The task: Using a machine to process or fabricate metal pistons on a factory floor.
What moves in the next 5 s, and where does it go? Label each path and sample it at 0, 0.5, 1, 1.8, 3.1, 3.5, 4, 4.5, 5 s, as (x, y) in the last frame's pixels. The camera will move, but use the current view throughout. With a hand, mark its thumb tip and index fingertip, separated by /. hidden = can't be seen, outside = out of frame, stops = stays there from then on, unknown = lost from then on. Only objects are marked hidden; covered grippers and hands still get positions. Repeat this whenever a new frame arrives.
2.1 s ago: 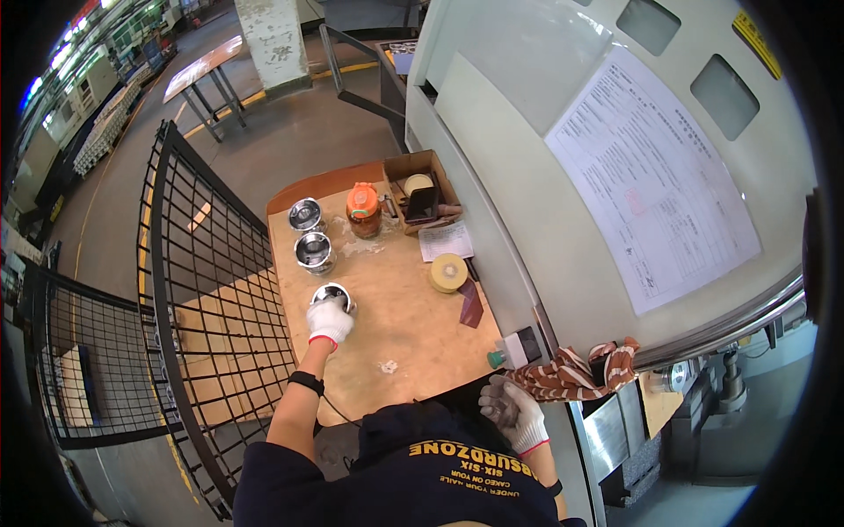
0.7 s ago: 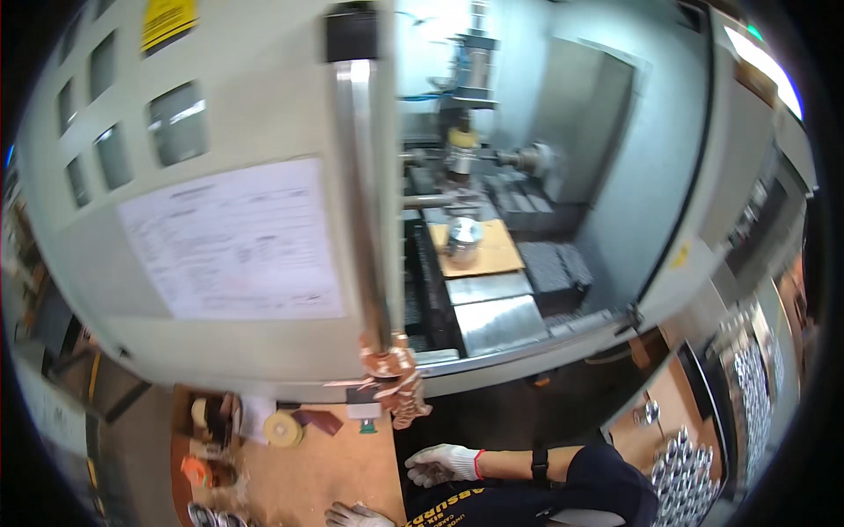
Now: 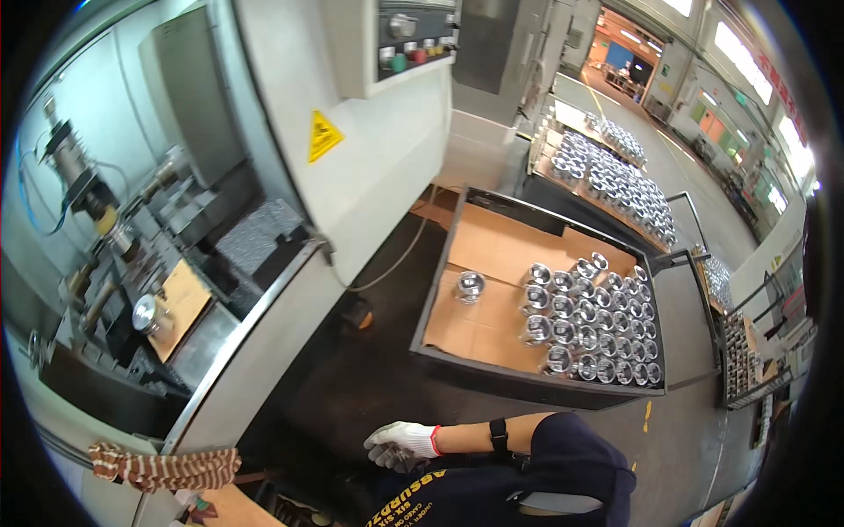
shiny metal piston: (123, 237) (123, 237) (123, 237) (123, 237) (130, 251) (203, 297) (201, 319) stops
round yellow clamping pad: (107, 221) (107, 221) (107, 221) (107, 221) (233, 249) (255, 241) (248, 280) (209, 403) (225, 430)
black air blow gun: (320, 246) (320, 246) (320, 246) (320, 246) (320, 246) (320, 246) (320, 246) (320, 246) (299, 209)
left hand: outside (385, 440)/(381, 437) (318, 431)/(315, 424) (187, 400)/(184, 402) (142, 252)/(119, 241) (217, 305)/(194, 284) (207, 299)/(211, 294) (176, 398)/(208, 373) (191, 432)/(220, 404)
right hand: (372, 440)/(367, 448) (434, 412)/(425, 419) (321, 407)/(317, 417) (163, 297)/(165, 288) (233, 271)/(237, 237) (258, 261)/(262, 226) (252, 307)/(259, 265) (358, 272)/(369, 267) (295, 220)/(302, 198)

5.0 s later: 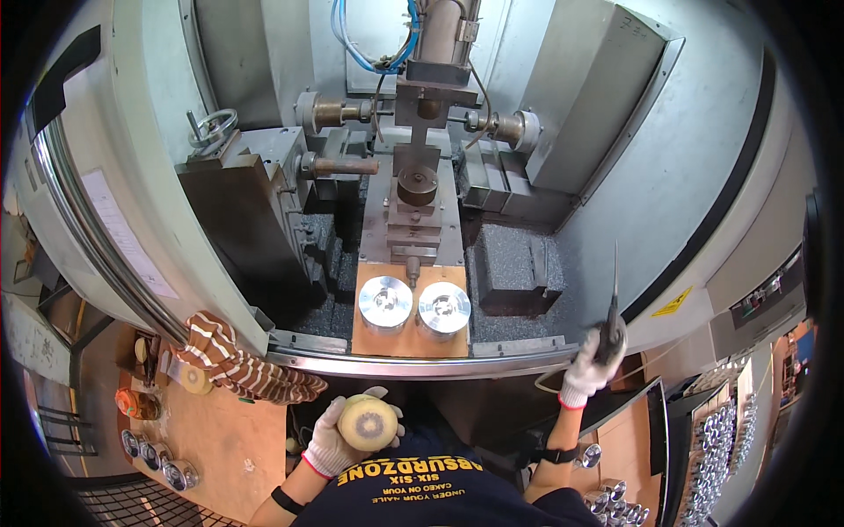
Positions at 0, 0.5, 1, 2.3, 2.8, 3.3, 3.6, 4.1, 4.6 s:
shiny metal piston: (385, 303) (385, 303) (385, 303) (416, 168) stops
round yellow clamping pad: (368, 423) (334, 399) (301, 336) (297, 328) (297, 330) (297, 331) (308, 349) (368, 357) (424, 307)
black air blow gun: (609, 336) (470, 238) (586, 358) stops
left hand: (333, 393)/(384, 394) (295, 375)/(347, 363) (274, 323)/(311, 308) (269, 332)/(304, 309) (266, 334)/(301, 309) (266, 332)/(300, 308) (269, 348)/(307, 326) (288, 410)/(313, 404) (240, 406)/(263, 399)
right hand: (594, 333)/(614, 324) (470, 254)/(481, 227) (534, 388)/(541, 393) (409, 170)/(420, 137) (401, 163)/(409, 140) (400, 162)/(405, 140) (394, 229)/(400, 190) (410, 332)/(379, 336) (470, 310)/(434, 294)

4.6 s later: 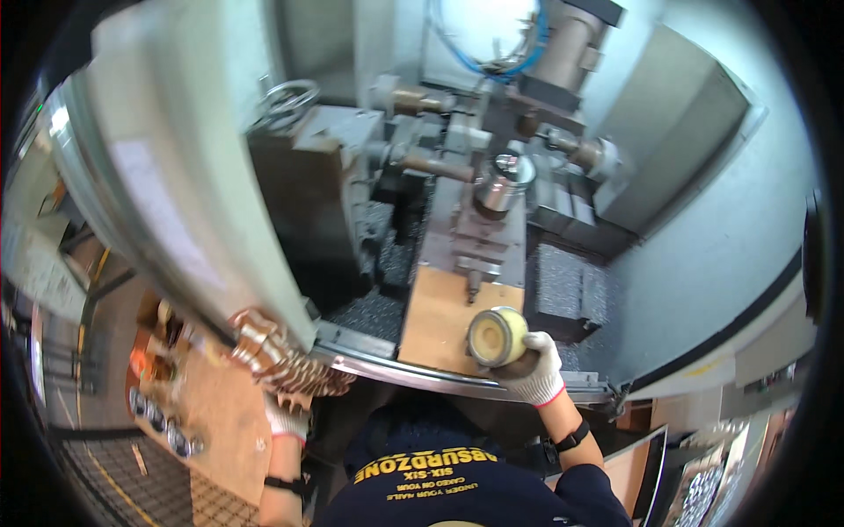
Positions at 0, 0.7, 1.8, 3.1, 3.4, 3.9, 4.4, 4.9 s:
shiny metal piston: (500, 332) (500, 332) (500, 332) (495, 325) (512, 324) outside outside outside
round yellow clamping pad: (497, 337) (519, 151) hidden (510, 138) stops
left hand: (264, 385)/(288, 380) (417, 356)/(413, 348) (388, 333)/(383, 331) (497, 341)/(483, 295) (523, 330)/(496, 284) outside outside outside
right hand: (531, 341)/(497, 315) (505, 159)/(533, 140) (768, 400)/(759, 395) (540, 369)/(549, 380) (549, 364)/(561, 377) (554, 366)/(559, 361) (479, 397)/(489, 401) (336, 508)/(358, 512)

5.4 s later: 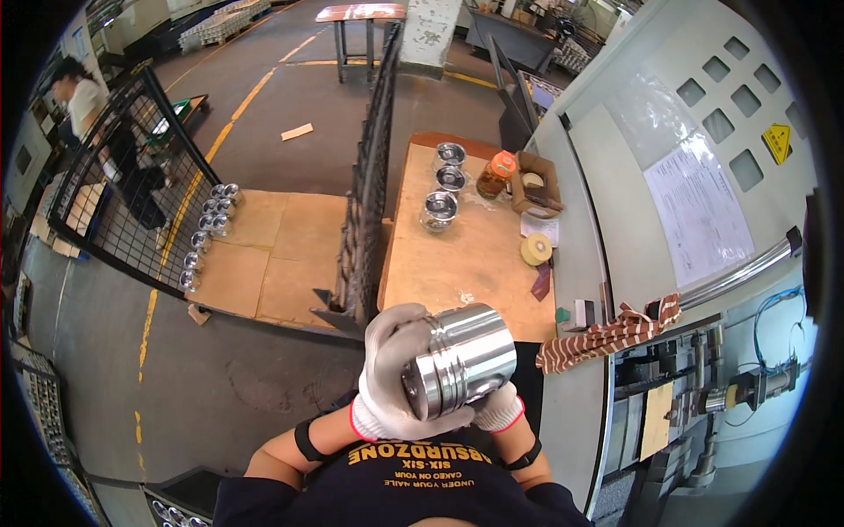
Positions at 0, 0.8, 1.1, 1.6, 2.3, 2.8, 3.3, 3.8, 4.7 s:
shiny metal piston: (458, 360) (451, 368) (445, 395) (430, 408) (457, 360) (447, 359) (468, 364) (456, 306) (417, 272)
left hand: (461, 405)/(417, 328) (413, 329)/(441, 300) (381, 360)/(443, 322) (352, 365)/(453, 343) (457, 390)/(423, 299) (456, 383)/(416, 296) (426, 311)/(434, 295) (414, 295)/(415, 302) (402, 226)/(392, 224)
right hand: (463, 372)/(443, 352) (480, 365)/(476, 328) (453, 393)/(472, 350) (437, 418)/(471, 371) (470, 364)/(441, 364) (484, 375)/(468, 354) (513, 323)/(470, 321) (473, 282)/(460, 281) (421, 240)/(420, 229)

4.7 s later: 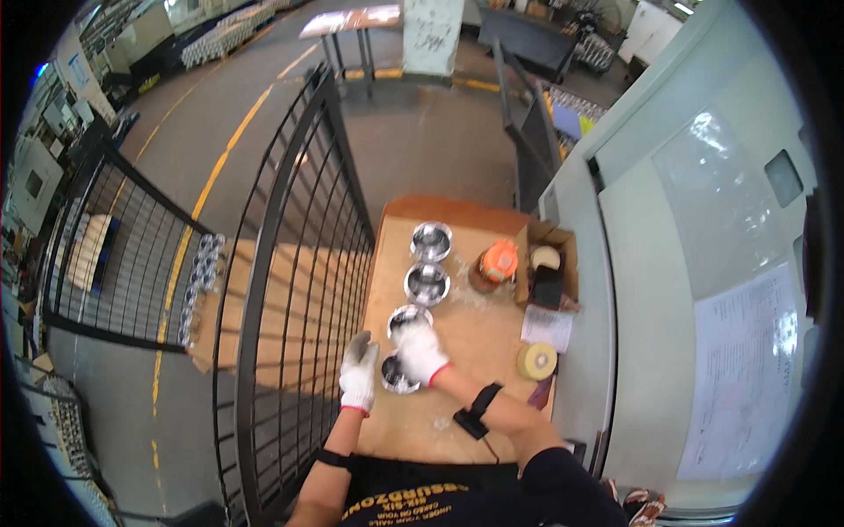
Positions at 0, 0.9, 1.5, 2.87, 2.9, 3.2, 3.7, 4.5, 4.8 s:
shiny metal piston: (409, 325) (491, 433) (473, 492) (206, 381) (203, 378) (193, 360) (219, 328) (210, 307) (211, 307)
shiny metal piston: (426, 283) (428, 319) (363, 525) (150, 455) (147, 451) (137, 416) (182, 387) (220, 364) (222, 355)
shiny metal piston: (430, 242) (430, 275) (337, 500) (130, 446) (127, 440) (125, 396) (177, 370) (208, 358) (210, 353)
shiny metal piston: (401, 373) (432, 457) (452, 505) (215, 419) (212, 416) (195, 392) (217, 352) (205, 326) (206, 326)
left hand: (372, 344)/(365, 333) (428, 288)/(429, 285) (357, 510)/(355, 498) (145, 448)/(142, 444) (142, 446)/(140, 442) (137, 412)/(136, 404) (187, 384)/(185, 378) (220, 366)/(215, 362) (223, 361)/(216, 356)
right hand: (401, 348)/(402, 333) (464, 446)/(471, 434) (455, 501)/(460, 488) (211, 399)/(209, 386) (207, 395)/(206, 385) (196, 378)/(198, 367) (217, 346)/(218, 332) (209, 326)/(207, 312) (224, 362)/(238, 352)

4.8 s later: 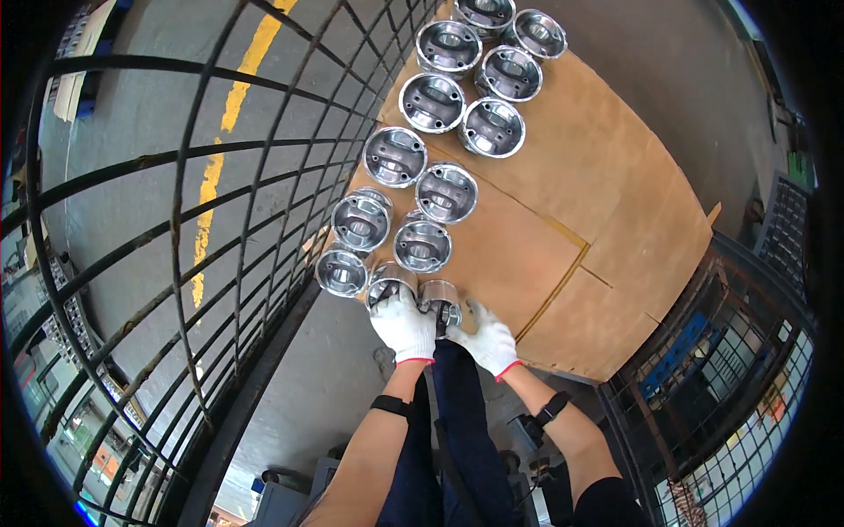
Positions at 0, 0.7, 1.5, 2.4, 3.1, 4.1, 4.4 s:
shiny metal piston: (439, 306) (477, 283) (532, 218) (567, 73) (570, 74) hidden hidden
shiny metal piston: (390, 286) (375, 300) (375, 300) (375, 300) (375, 300) hidden hidden
left hand: (428, 309)/(405, 292) (490, 317)/(478, 300) (531, 246)/(530, 226) (547, 83)/(561, 81) (484, 270)/(483, 220) (481, 471)/(478, 455) outside
right hand: (450, 330)/(475, 298) (469, 302)/(483, 290) (504, 279)/(525, 279) (496, 276)/(516, 278) (496, 304)/(507, 299) (298, 491)/(293, 480) (238, 427)/(239, 421)

